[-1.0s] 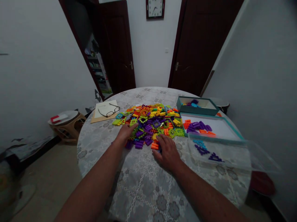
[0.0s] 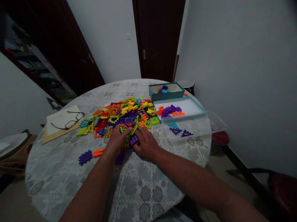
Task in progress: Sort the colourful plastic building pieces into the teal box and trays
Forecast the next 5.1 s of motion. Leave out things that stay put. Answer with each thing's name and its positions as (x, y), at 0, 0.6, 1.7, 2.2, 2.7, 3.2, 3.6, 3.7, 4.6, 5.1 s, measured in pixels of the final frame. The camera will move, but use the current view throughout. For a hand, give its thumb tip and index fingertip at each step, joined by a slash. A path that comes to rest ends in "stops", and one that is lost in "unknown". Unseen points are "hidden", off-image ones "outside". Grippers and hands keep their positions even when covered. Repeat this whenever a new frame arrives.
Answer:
handful of mostly green pieces: (129, 136) (130, 132) (127, 131) (128, 130) (126, 128) (126, 130) (127, 131) (128, 131) (127, 133) (128, 130)
left hand: (132, 127)/(128, 126) (130, 125)/(129, 122) (124, 124)/(122, 121) (123, 124)/(121, 120) unknown
right hand: (136, 144)/(133, 130) (138, 143)/(133, 128) (138, 135)/(132, 125) (139, 132)/(133, 126) (136, 130)/(132, 125) (135, 128)/(132, 126) (135, 125)/(133, 125) (135, 125)/(134, 124) (132, 135)/(134, 131) (134, 131)/(136, 128)

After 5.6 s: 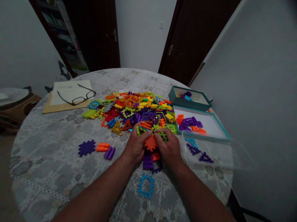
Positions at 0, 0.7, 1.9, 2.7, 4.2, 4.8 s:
orange solid square piece: (150, 143) (145, 138) (145, 139) (145, 139) (147, 140) (148, 140)
green frame piece: (162, 136) (160, 136) (185, 95) hidden hidden hidden
left hand: (152, 131)/(145, 122) (146, 128)/(145, 128) (144, 129)/(146, 129) (145, 129)/(147, 128) (149, 130)/(152, 128) (150, 131)/(153, 129)
right hand: (156, 134)/(156, 133) (164, 133)/(160, 132) (186, 94)/(187, 92) (153, 141)/(151, 138) (158, 134)/(155, 134) (210, 144)/(208, 142)

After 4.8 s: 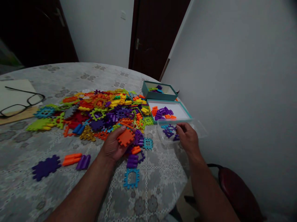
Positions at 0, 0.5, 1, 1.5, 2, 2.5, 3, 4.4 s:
orange solid square piece: (126, 138) (129, 139) (135, 135) (155, 88) hidden hidden hidden hidden
handful of mostly green pieces: (125, 131) (124, 133) (122, 137) (122, 136) (124, 136) (123, 137) (127, 136) (124, 138)
orange triangle piece: hidden hidden hidden hidden (130, 129) (136, 124) (174, 130) (172, 131)
left hand: (127, 128)/(130, 125) (129, 128)/(129, 127) (125, 127)/(125, 126) (124, 129)/(124, 121) (128, 132)/(129, 122) (124, 131)/(126, 121) (128, 129)/(130, 121) (127, 128)/(128, 124)
right hand: (178, 126)/(177, 125) (151, 134)/(150, 131) (139, 135)/(138, 126) (156, 90)/(158, 86) (132, 123)/(131, 122) (139, 121)/(139, 117) (177, 129)/(176, 128) (152, 100)/(152, 100)

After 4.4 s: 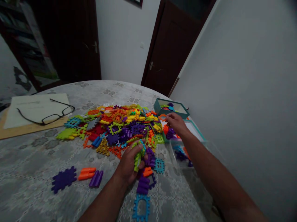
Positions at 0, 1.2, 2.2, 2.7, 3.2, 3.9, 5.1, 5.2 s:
handful of mostly green pieces: (139, 156) (141, 156) (137, 154) (139, 150) (140, 152) (140, 150) (139, 153) (139, 153)
light blue square piece: (143, 147) (153, 142) (171, 110) hidden hidden hidden hidden hidden
green arch frame piece: hidden hidden (142, 147) (142, 146) (144, 148) (144, 147) (147, 149) (148, 149)
left hand: (144, 146)/(143, 141) (146, 146)/(146, 141) (135, 139)/(139, 141) (134, 138)/(139, 140) (137, 140)/(141, 142) (136, 140)/(139, 140) (132, 139)/(142, 141) (132, 139)/(143, 142)
right hand: (166, 118)/(166, 118) (160, 142)/(159, 140) (169, 114)/(168, 113) (143, 162)/(138, 161) (142, 162)/(140, 156) (163, 136)/(160, 133) (150, 151)/(145, 146) (150, 151)/(147, 148)

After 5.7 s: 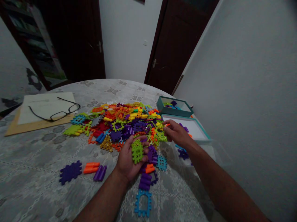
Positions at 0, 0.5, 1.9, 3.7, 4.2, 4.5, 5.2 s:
purple solid square piece: (71, 173) (71, 173) (71, 173) (71, 173) (71, 173) (76, 169) hidden
handful of mostly green pieces: (137, 151) (139, 150) (143, 145) hidden hidden hidden hidden
green arch frame piece: (161, 126) (168, 104) (167, 104) hidden hidden hidden hidden
handful of mostly purple pieces: hidden hidden (149, 168) (149, 168) (146, 167) (144, 160) (141, 163)
left hand: (135, 137)/(145, 138) (140, 140)/(146, 138) (145, 145)/(144, 136) (141, 143)/(142, 144) (102, 146)/(94, 137) (92, 167)/(73, 160) (137, 191)/(132, 162)
right hand: (164, 129)/(162, 126) (168, 110)/(166, 109) (169, 111)/(168, 110) (150, 186)/(155, 161) (144, 203)/(149, 165) outside/(139, 177) (148, 177)/(156, 155)

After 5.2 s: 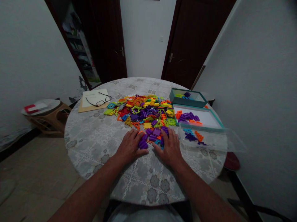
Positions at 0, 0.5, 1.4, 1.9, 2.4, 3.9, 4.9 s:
handful of mostly purple pieces: (151, 138) (152, 134) (154, 127) (150, 125) (147, 123) (150, 130) (152, 130)
left hand: (147, 152)/(144, 134) (148, 136)/(146, 127) (154, 126)/(152, 124) (148, 118)/(150, 119) stops
right hand: (155, 144)/(162, 130) (157, 137)/(164, 128) (157, 128)/(156, 124) (151, 120)/(149, 119) (146, 122)/(147, 114) (195, 116)/(192, 113) (153, 130)/(151, 123)

